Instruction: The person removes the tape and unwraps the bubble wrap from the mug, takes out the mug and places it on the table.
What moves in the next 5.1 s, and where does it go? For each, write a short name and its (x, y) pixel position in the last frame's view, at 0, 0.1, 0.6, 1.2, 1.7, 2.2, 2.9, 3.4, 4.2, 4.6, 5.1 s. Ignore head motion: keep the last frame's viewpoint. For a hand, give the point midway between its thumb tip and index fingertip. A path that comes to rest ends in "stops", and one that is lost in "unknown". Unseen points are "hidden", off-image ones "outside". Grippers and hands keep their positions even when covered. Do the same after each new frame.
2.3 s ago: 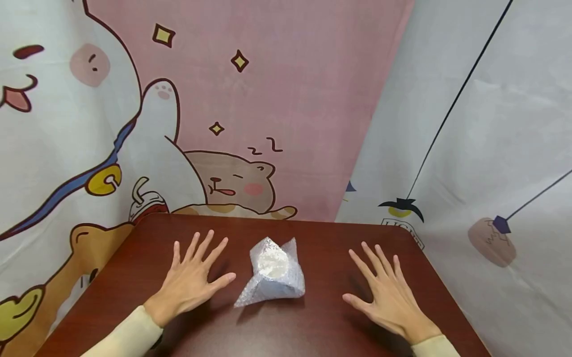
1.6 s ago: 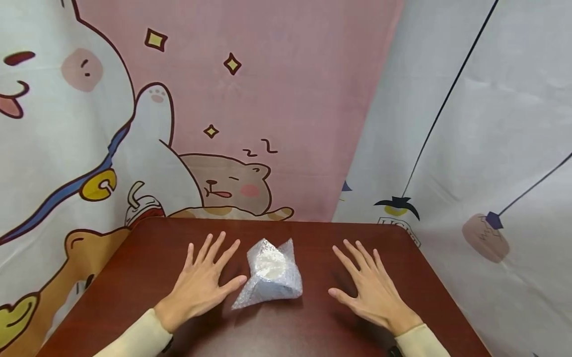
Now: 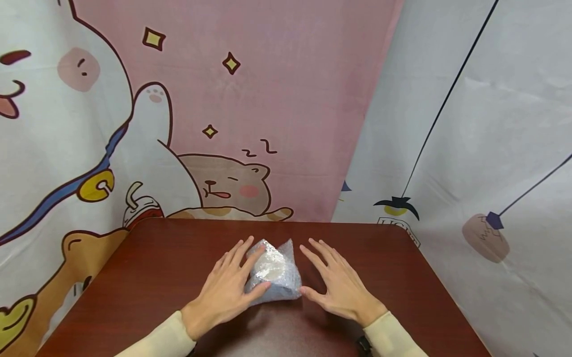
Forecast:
clear bubble wrap sheet: (273, 274) (273, 274) (273, 274) (276, 273) (281, 272) (285, 271) (286, 271) (288, 272) (287, 273) (287, 274) (282, 278)
left hand: (273, 265) (275, 265) (280, 266) (280, 268) (286, 268) (291, 267) (292, 265) (298, 264) (312, 268) (311, 268) (303, 261)
right hand: (306, 268) (304, 268) (293, 268) (284, 270) (290, 270) (295, 268) stops

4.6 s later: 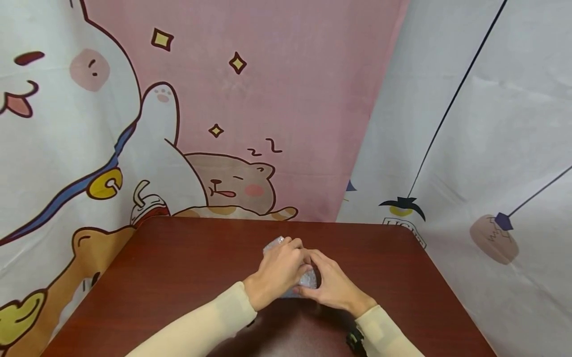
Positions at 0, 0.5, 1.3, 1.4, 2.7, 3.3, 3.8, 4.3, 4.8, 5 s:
left hand: (316, 267) (308, 260) (296, 262) (297, 260) (312, 258) (313, 254) (309, 248) (301, 240) (292, 241) (289, 239)

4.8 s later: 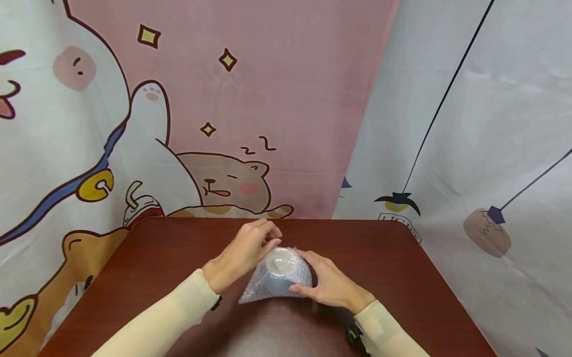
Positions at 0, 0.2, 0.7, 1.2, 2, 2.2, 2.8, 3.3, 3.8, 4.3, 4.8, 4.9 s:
clear bubble wrap sheet: (278, 275) (278, 275) (276, 275) (274, 274) (272, 274) (272, 274) (272, 273) (267, 273) (264, 275) stops
left hand: (287, 240) (283, 237) (276, 235) (267, 236) (248, 238) (241, 235) (264, 266) (247, 272) (241, 275) (240, 282) (244, 277) (245, 275)

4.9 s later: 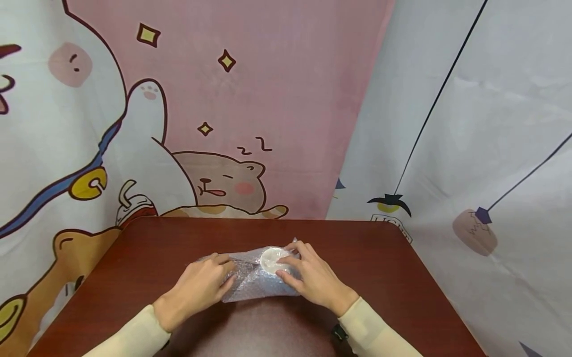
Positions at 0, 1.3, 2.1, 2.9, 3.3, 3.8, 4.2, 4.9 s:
clear bubble wrap sheet: (259, 275) (268, 272) (268, 272) (268, 273) (266, 273) (268, 273) stops
left hand: (241, 274) (281, 270) (279, 267) stops
right hand: (283, 270) (284, 271) (284, 271) (279, 272) (279, 268) (280, 263) (284, 257) (301, 249)

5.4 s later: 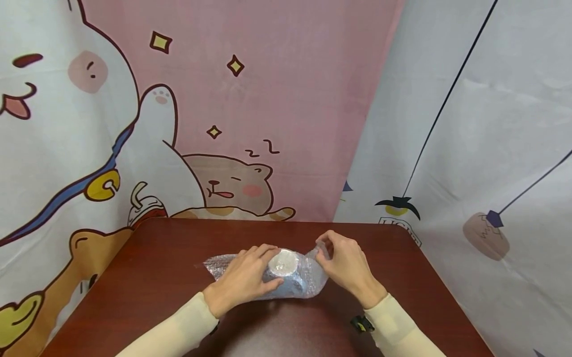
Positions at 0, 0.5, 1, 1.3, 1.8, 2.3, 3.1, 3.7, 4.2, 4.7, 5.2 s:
right hand: (325, 249) (340, 253) (352, 258) (358, 266) (363, 274) (371, 286) (370, 286) (363, 271) (355, 262) (347, 255) (331, 256)

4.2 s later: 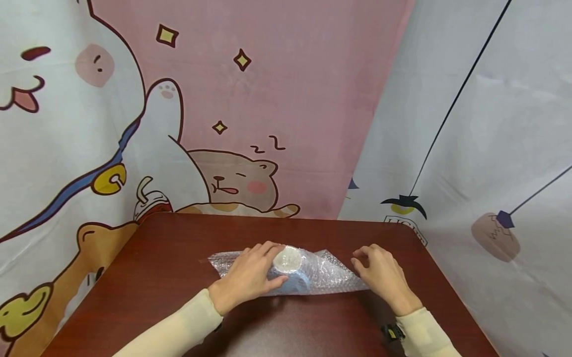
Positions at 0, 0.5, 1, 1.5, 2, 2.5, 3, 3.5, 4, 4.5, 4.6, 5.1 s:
right hand: (360, 261) (352, 254) (336, 255) (320, 253) (309, 253) (304, 254) (301, 254) (297, 255) stops

